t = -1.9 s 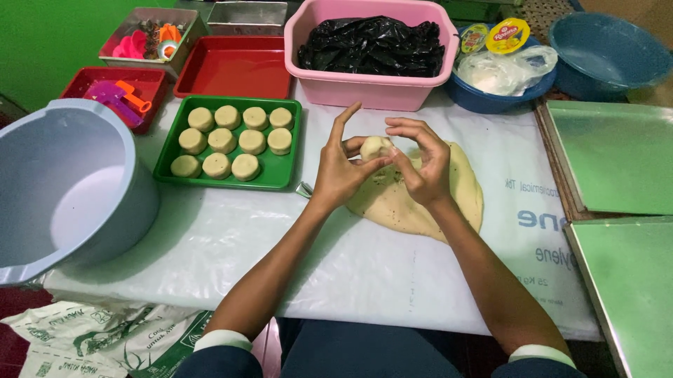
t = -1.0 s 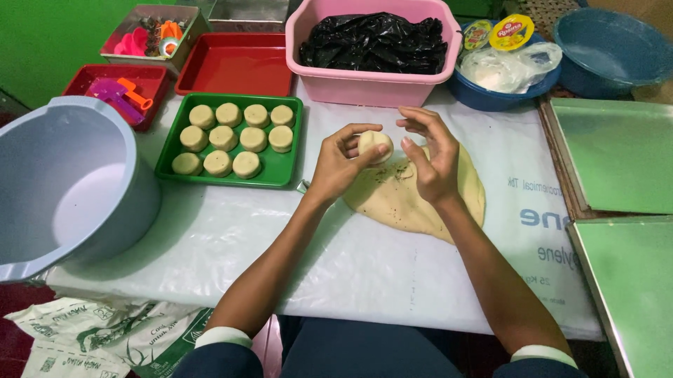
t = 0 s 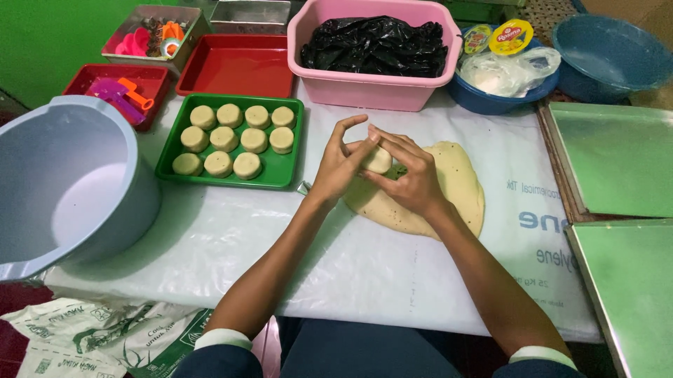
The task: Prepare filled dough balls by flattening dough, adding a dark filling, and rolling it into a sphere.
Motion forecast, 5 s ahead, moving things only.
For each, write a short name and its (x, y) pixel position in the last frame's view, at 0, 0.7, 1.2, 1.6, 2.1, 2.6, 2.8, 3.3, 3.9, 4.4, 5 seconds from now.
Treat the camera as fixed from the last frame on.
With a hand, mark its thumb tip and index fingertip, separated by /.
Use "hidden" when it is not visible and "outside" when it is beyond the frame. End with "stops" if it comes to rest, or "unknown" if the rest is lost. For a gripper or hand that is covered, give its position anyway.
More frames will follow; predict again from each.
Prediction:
small pale dough ball: (376, 159) (391, 168) (386, 150) (365, 179) (353, 184) (404, 178) (413, 177) (372, 147) (388, 172) (391, 163) (388, 164)
left hand: (376, 136)/(364, 117) (386, 159)/(368, 126) (377, 135)/(369, 123) (335, 141)/(368, 109) (311, 156)/(311, 104) (415, 184)/(402, 140) (426, 195)/(407, 141) (384, 150)/(356, 106) (384, 154)/(366, 113) (396, 164)/(374, 121) (386, 153)/(372, 122)
right hand: (360, 172)/(367, 134) (364, 175)/(376, 159) (371, 161)/(384, 127) (355, 188)/(373, 123) (362, 187)/(355, 143) (443, 132)/(424, 102) (483, 121)/(448, 104) (381, 175)/(378, 119) (365, 178)/(366, 134) (377, 161)/(372, 122) (365, 168)/(364, 130)

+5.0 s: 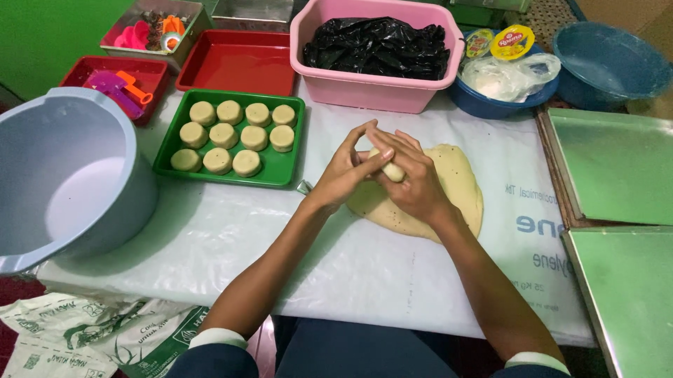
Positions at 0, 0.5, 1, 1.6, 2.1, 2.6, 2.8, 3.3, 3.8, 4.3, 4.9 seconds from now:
small pale dough ball: (389, 166) (389, 160) (386, 160) (414, 149) (418, 163) (409, 147) (414, 149) (436, 156) (393, 146) (370, 157) (350, 159)
left hand: (387, 155)/(374, 123) (400, 168)/(399, 150) (383, 154)/(389, 156) (345, 122)/(370, 131) (360, 132)/(383, 142) (356, 129)/(373, 134) (352, 128)/(369, 132) (376, 147)/(386, 146) (374, 141)/(376, 127) (389, 148)/(392, 155) (356, 135)/(362, 161)
right hand: (366, 170)/(367, 131) (408, 139)/(396, 108) (365, 175)/(373, 132) (419, 132)/(408, 121) (424, 124)/(409, 168) (397, 142)/(402, 120) (402, 145)/(402, 126) (449, 121)/(429, 160) (399, 139)/(387, 118) (369, 169)/(376, 120) (399, 177)/(393, 167)

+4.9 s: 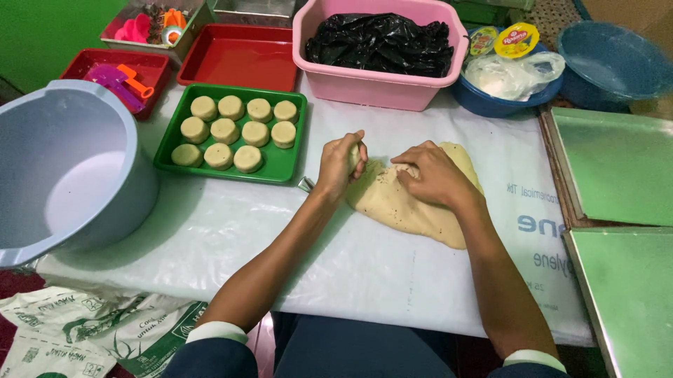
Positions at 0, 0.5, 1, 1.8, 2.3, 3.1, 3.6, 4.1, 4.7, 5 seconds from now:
small pale dough ball: (353, 156) (357, 159) (359, 161) (372, 163) (370, 155) (371, 155) (374, 157) (355, 155) (376, 175) (434, 160)
left hand: (359, 132)/(365, 158) (362, 138)/(367, 157) (366, 140)/(370, 159) (378, 135)/(383, 149) (380, 135)/(389, 140) (381, 159)/(392, 143) (381, 154)/(395, 138) (355, 126)/(358, 167) (351, 134)/(394, 140) (368, 136)/(403, 143)
right hand: (402, 175)/(396, 165) (391, 178)/(390, 173) (395, 168)/(391, 166) (382, 151)/(373, 141) (381, 153)/(392, 117) (421, 129)/(403, 121) (420, 129)/(403, 122) (407, 137)/(391, 129) (366, 164)/(364, 142) (424, 126)/(413, 159)

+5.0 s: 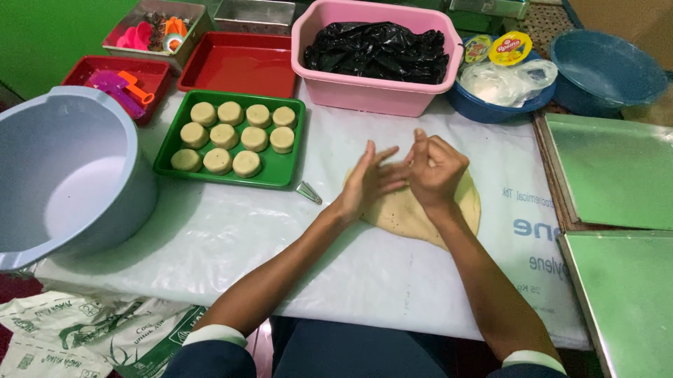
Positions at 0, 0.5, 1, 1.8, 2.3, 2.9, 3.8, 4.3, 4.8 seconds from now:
small pale dough ball: (430, 165) (380, 178) (374, 166) (381, 168) (412, 178) (412, 182) (381, 186) (391, 182) (391, 180)
left hand: (365, 141)/(400, 149) (356, 124)/(392, 110) (352, 119)/(363, 78) (362, 124)/(351, 79) (407, 179)/(406, 121) (424, 184)/(408, 118) (363, 147)/(360, 90) (388, 174)/(374, 90) (388, 172)/(366, 85)
right hand: (420, 132)/(409, 164) (365, 180)/(369, 141) (379, 164)/(379, 133) (391, 159)/(382, 127) (416, 159)/(433, 97) (437, 152)/(427, 102) (392, 206)/(392, 119) (429, 169)/(436, 102) (414, 187)/(407, 121)

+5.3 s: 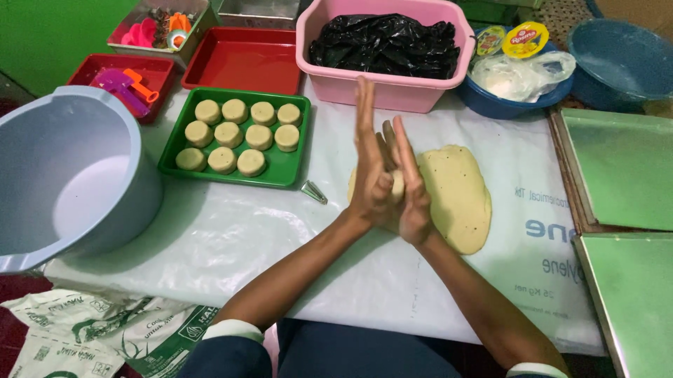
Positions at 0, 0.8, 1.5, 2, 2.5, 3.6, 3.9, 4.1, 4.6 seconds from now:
small pale dough ball: (396, 184) (404, 184) (429, 191) (424, 185) (420, 187) (428, 185) (381, 176) (411, 177) (400, 150)
left hand: (389, 183)/(367, 89) (408, 209)/(396, 113) (444, 232)/(442, 128) (423, 207)/(401, 114) (437, 215)/(422, 116) (441, 229)/(428, 128) (370, 143)/(359, 83) (429, 178)/(408, 117) (418, 154)/(396, 103)
right hand: (405, 202)/(404, 140) (396, 206)/(430, 112) (486, 144)/(441, 103) (465, 144)/(449, 89) (417, 196)/(434, 111) (490, 141)/(455, 85) (404, 178)/(380, 126) (463, 159)/(439, 118) (412, 164)/(423, 109)

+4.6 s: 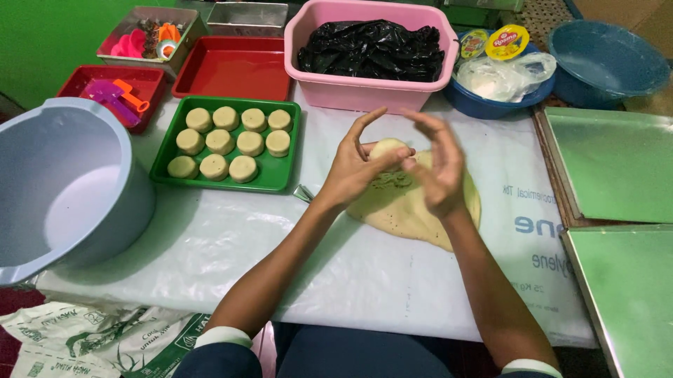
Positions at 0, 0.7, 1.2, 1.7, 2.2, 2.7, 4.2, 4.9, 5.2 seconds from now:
small pale dough ball: (388, 152) (391, 168) (386, 163) (391, 173) (392, 163) (394, 171) (394, 167) stops
left hand: (405, 155)/(383, 106) (397, 163)/(384, 116) (385, 167)/(373, 116) (397, 170)/(384, 118) (399, 178)/(384, 115) (399, 178)/(385, 120) (389, 151)/(380, 119) (409, 188)/(392, 121) (403, 182)/(388, 112)
right hand: (399, 165)/(408, 112) (367, 180)/(368, 143) (372, 189)/(373, 136) (371, 188)/(372, 156) (375, 180)/(375, 134) (374, 181)/(371, 160) (372, 183)/(377, 137) (381, 176)/(387, 160) (375, 176)/(379, 148)

